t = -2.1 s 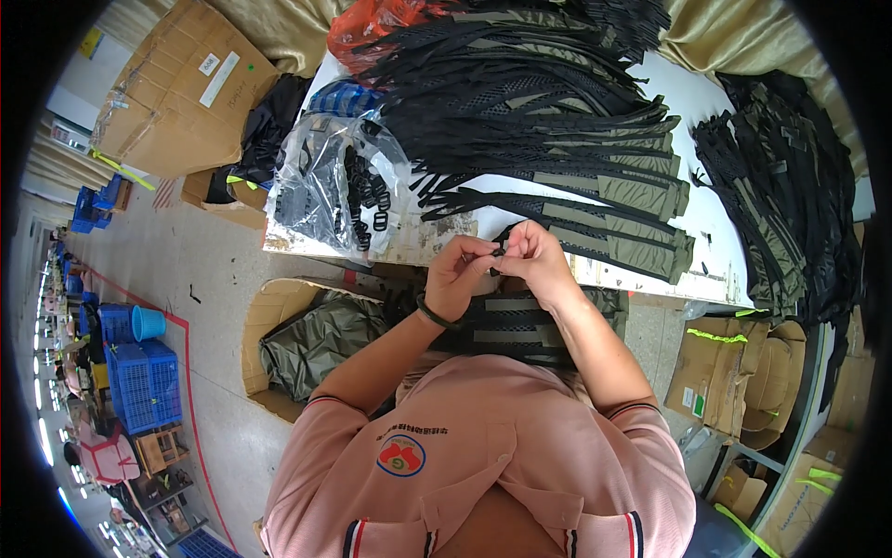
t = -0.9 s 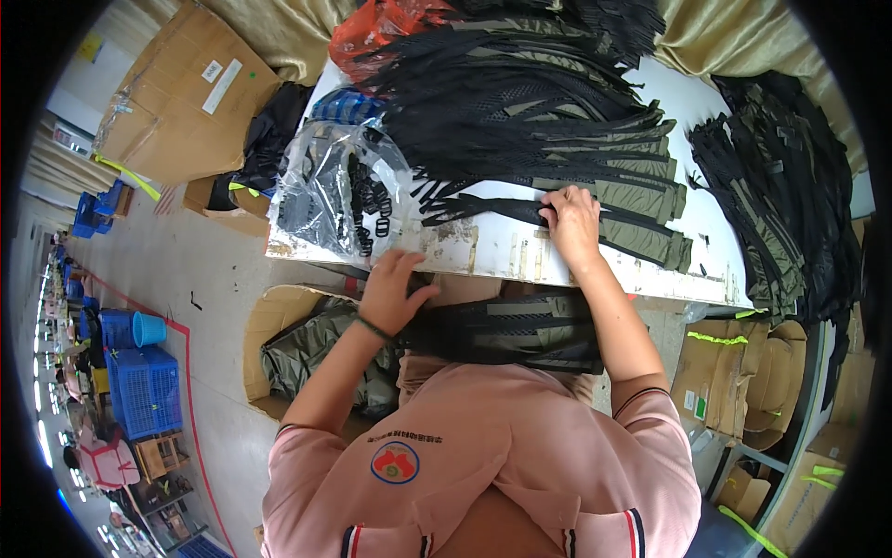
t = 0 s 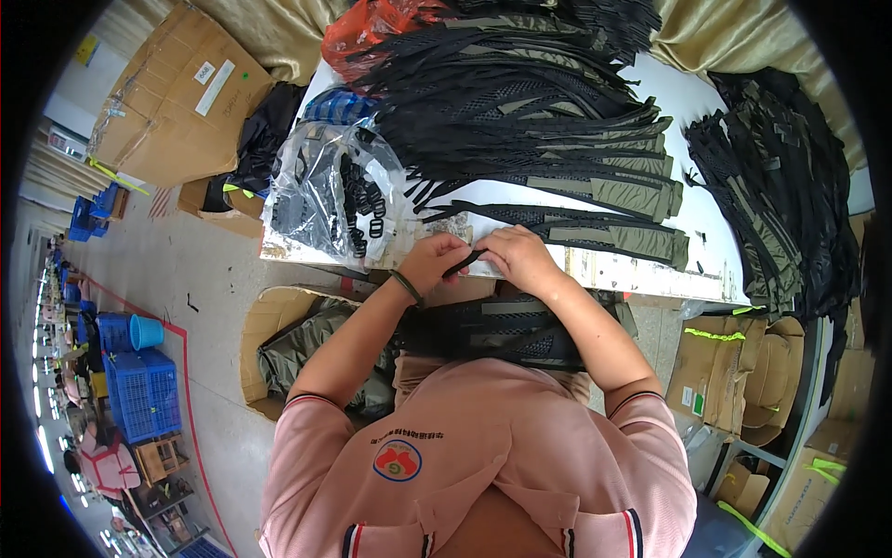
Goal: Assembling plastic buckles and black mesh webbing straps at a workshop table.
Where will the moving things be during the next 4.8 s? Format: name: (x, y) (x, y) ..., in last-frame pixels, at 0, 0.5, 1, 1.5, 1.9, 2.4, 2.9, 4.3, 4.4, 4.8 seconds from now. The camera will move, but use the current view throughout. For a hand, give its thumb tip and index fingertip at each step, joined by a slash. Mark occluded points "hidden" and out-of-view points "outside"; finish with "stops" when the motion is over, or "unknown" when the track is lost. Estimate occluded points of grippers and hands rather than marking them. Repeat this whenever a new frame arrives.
black mesh and olive strap: (592, 237) (590, 243) (587, 249) (591, 249) (593, 250) (594, 254) stops
black plastic buckle: hidden hidden hidden (380, 226) (441, 241) (470, 256) (475, 257) (490, 256) (494, 250) (493, 259)
left hand: (467, 253)/(468, 254) (455, 255)/(456, 249) (456, 258)/(457, 248) (383, 234)/(376, 219) (432, 240)/(438, 239) (462, 245)/(473, 247) (468, 247)/(475, 252) (483, 253)/(480, 250) (491, 261)/(486, 250) (491, 272)/(495, 259)
right hand: (488, 261)/(486, 250) (483, 255)/(480, 244) (475, 257)/(477, 262) (469, 262)/(466, 258) (480, 246)/(475, 247) (486, 262)/(483, 266) (484, 263)/(483, 258) (490, 263)/(505, 251) (495, 259)/(512, 249) (500, 242)/(498, 241)

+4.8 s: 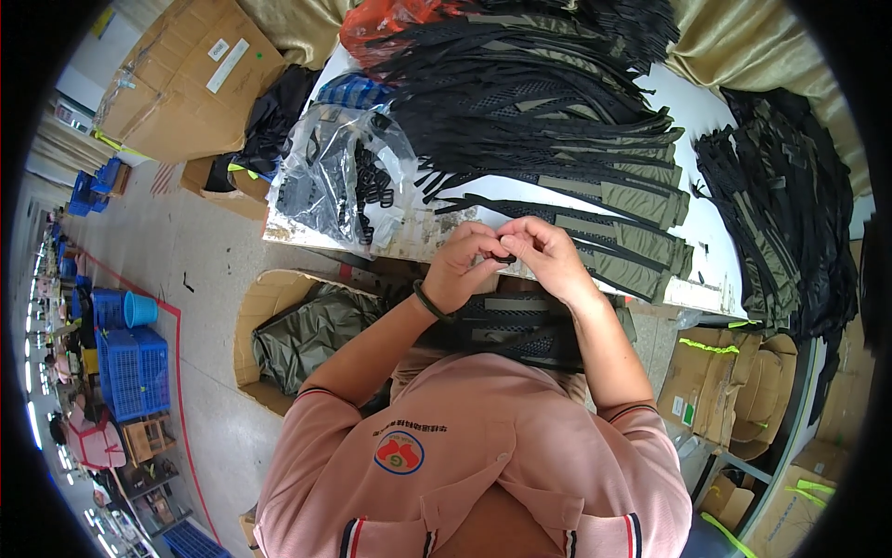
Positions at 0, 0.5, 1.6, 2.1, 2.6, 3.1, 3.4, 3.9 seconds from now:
black mesh and olive strap: (602, 262) (542, 326) (526, 304) hidden hidden hidden hidden hidden
black mesh and olive strap: (592, 226) (607, 230) (597, 248) (596, 249) (601, 251) (603, 254) stops
black plastic buckle: hidden hidden hidden (387, 199) (430, 211) (474, 231) stops
left hand: (498, 267)/(503, 254) (431, 309)/(439, 301) (461, 252)/(464, 237) (397, 208)/(389, 193) (436, 220)/(433, 210) (473, 246)/(474, 230) (470, 247)/(471, 228) (469, 252)/(473, 230)
right hand: (510, 237)/(507, 237) (551, 220)/(553, 206) (489, 248)/(486, 243) (474, 255)/(471, 250) (477, 241)/(475, 244) (490, 237)/(484, 237) (483, 241)/(477, 242) (487, 245)/(481, 243)

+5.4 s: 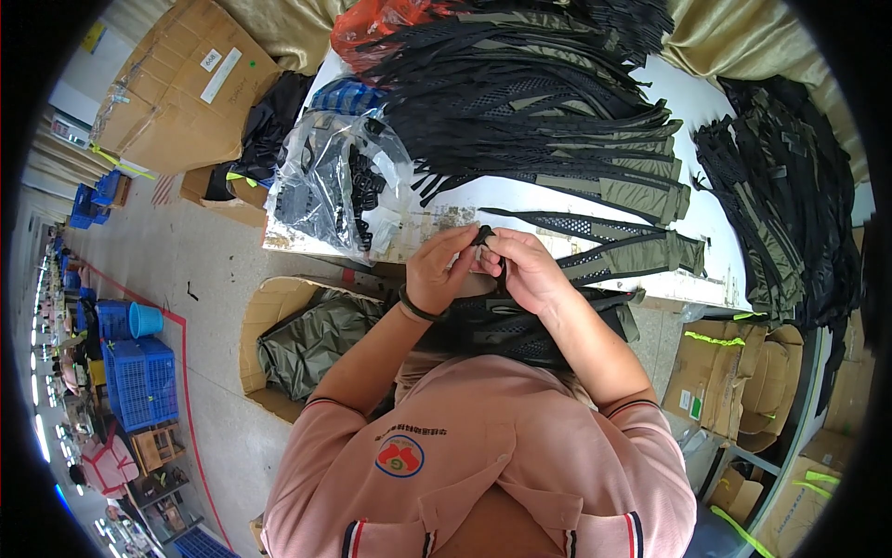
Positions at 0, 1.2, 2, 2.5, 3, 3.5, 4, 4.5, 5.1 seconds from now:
black mesh and olive strap: (606, 261) (606, 266) (600, 265) (599, 265) (602, 266) (534, 302) (521, 297) hidden hidden
black mesh and olive strap: (594, 226) (594, 226) (594, 226) (594, 226) (594, 226) (612, 234) (602, 236) (600, 240) (601, 256)
black plastic buckle: (482, 236) (477, 236) (491, 245) (488, 249) (502, 269) hidden hidden hidden hidden
black plastic buckle: hidden hidden hidden hidden hidden hidden (373, 196) (447, 231) (468, 243)
left hand: (470, 250)/(475, 231) (468, 244)/(470, 242) (482, 246)/(483, 241) (497, 269)/(489, 241) (498, 293)/(503, 279) (423, 289)/(414, 261) (376, 206)/(371, 190) (445, 239)/(441, 224) (461, 246)/(466, 233)
right hand: (492, 239)/(489, 251) (488, 253)/(487, 249) (488, 251)/(505, 246) (504, 243)/(512, 228) (510, 241)/(505, 244) (522, 224)/(520, 204) (487, 232)/(487, 220) (492, 231)/(489, 225) (493, 244)/(485, 247)

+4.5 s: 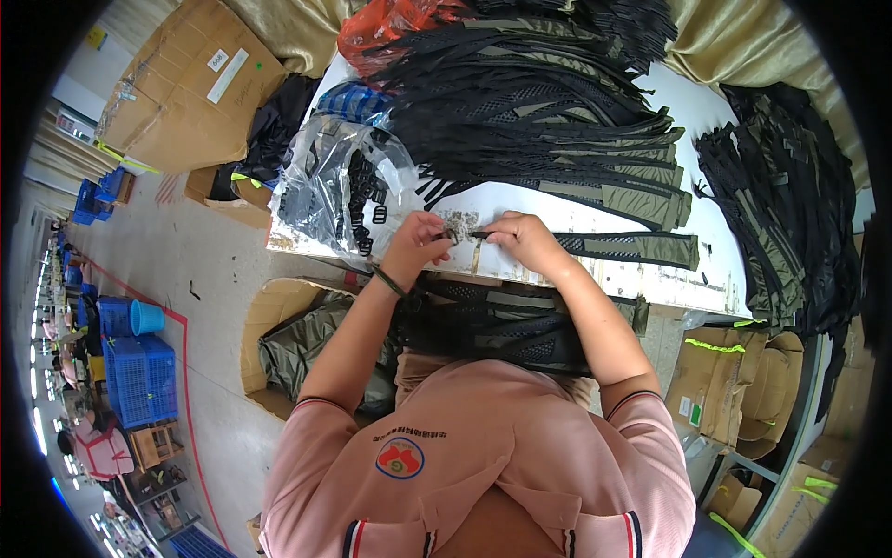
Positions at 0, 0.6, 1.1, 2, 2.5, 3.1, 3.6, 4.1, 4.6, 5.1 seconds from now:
black mesh and olive strap: (599, 246) (600, 260) (599, 263) (594, 263) (595, 264) (590, 255) (588, 254) (588, 254) (590, 256) (593, 263)
black plastic buckle: (449, 236) (469, 248) (477, 252) (480, 246) (485, 253) (499, 251) (505, 251) (505, 257) (504, 264) (504, 281)
left hand: (447, 244)/(443, 229) (463, 251)/(468, 238) (468, 253)/(477, 238) (472, 249)/(478, 236) (476, 249)/(486, 232) (490, 243)/(485, 244) (494, 261)/(496, 251) (494, 276)/(497, 261) (500, 279)/(502, 266) (502, 303)/(502, 286)
right hand: (494, 236)/(490, 230) (495, 249)/(487, 252) (493, 253)/(488, 259) (493, 249)/(492, 244) (493, 258)/(490, 251) (497, 262)/(509, 250) (504, 265)/(519, 253) (502, 269)/(518, 261) (514, 258)/(511, 249) (515, 260)/(518, 257)

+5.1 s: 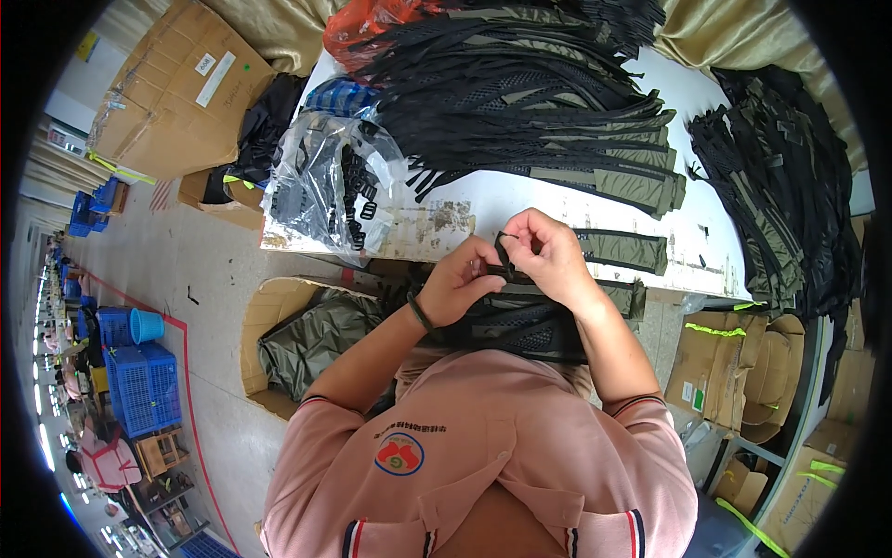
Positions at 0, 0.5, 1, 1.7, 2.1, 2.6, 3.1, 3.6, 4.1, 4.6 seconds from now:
black mesh and olive strap: (588, 246) (520, 293) hidden hidden hidden hidden hidden hidden hidden hidden
bundle of buckled mesh straps: (513, 321) (491, 313) (503, 329) (539, 286) (767, 144) (744, 190) stops
stack of black and olive mesh straps: hidden (550, 151) (550, 151) (550, 151) (550, 151) (553, 156) (553, 213) (557, 178) (549, 188) (542, 184)
left hand: (497, 290)/(497, 272) (384, 309)/(380, 309) (459, 320)/(479, 328) (543, 328)/(554, 295) (564, 241)/(572, 205) (530, 177)/(540, 110) (525, 221)/(539, 165) (523, 211)/(527, 151) (510, 247)/(522, 196) (499, 226)/(501, 219)
right hand: (509, 245)/(512, 242) (531, 299)/(535, 289) (494, 356)/(493, 303) (563, 347)/(578, 281) (786, 209)/(808, 163) (616, 164)/(619, 103) (583, 194)/(594, 172) (563, 217)/(573, 171) (558, 244)/(566, 197) (573, 239)/(575, 231)

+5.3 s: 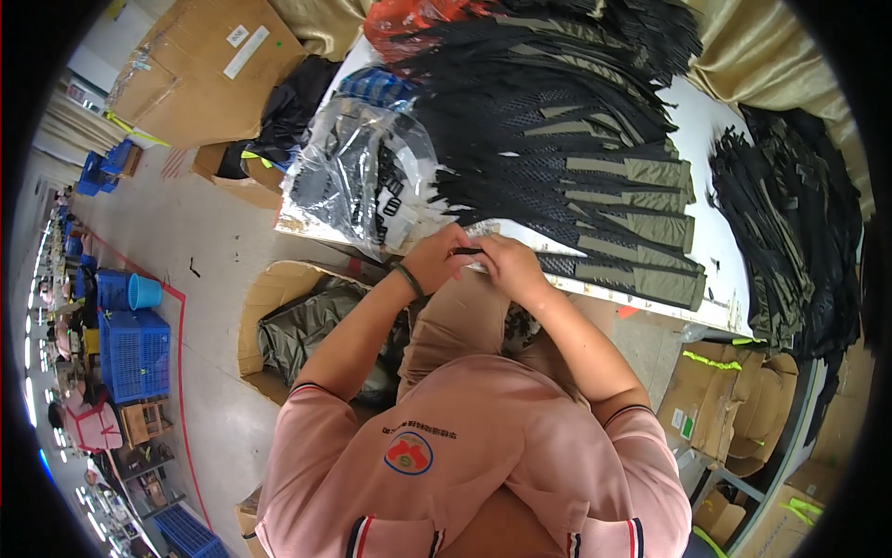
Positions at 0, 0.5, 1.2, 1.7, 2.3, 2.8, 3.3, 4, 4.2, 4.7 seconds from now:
black mesh and olive strap: (602, 275) (603, 274) (606, 275) (609, 277) (609, 280) (610, 281) (619, 294) (622, 305) (622, 304) (597, 312)
clear plastic bag of buckles: (360, 170) (366, 180) (373, 158) (362, 170) stops
black plastic buckle: hidden hidden hidden (417, 222) (424, 222) (423, 219) (480, 238) (505, 250) (506, 250) (505, 262)
left hand: (469, 258)/(467, 251) (305, 168)/(298, 167) (332, 159)/(330, 148) (415, 234)/(412, 210) (426, 218)/(418, 209) (419, 231)/(417, 214) (470, 226)/(480, 230) (495, 234)/(506, 244) (497, 236)/(506, 243) (505, 241)/(501, 253)
right hand: (480, 263)/(478, 243) (491, 249)/(487, 243) (489, 252)/(484, 248) (486, 248)/(487, 243) (491, 235)/(493, 235) (492, 239)/(492, 232) (511, 245)/(506, 243) (516, 259)/(511, 256) stops

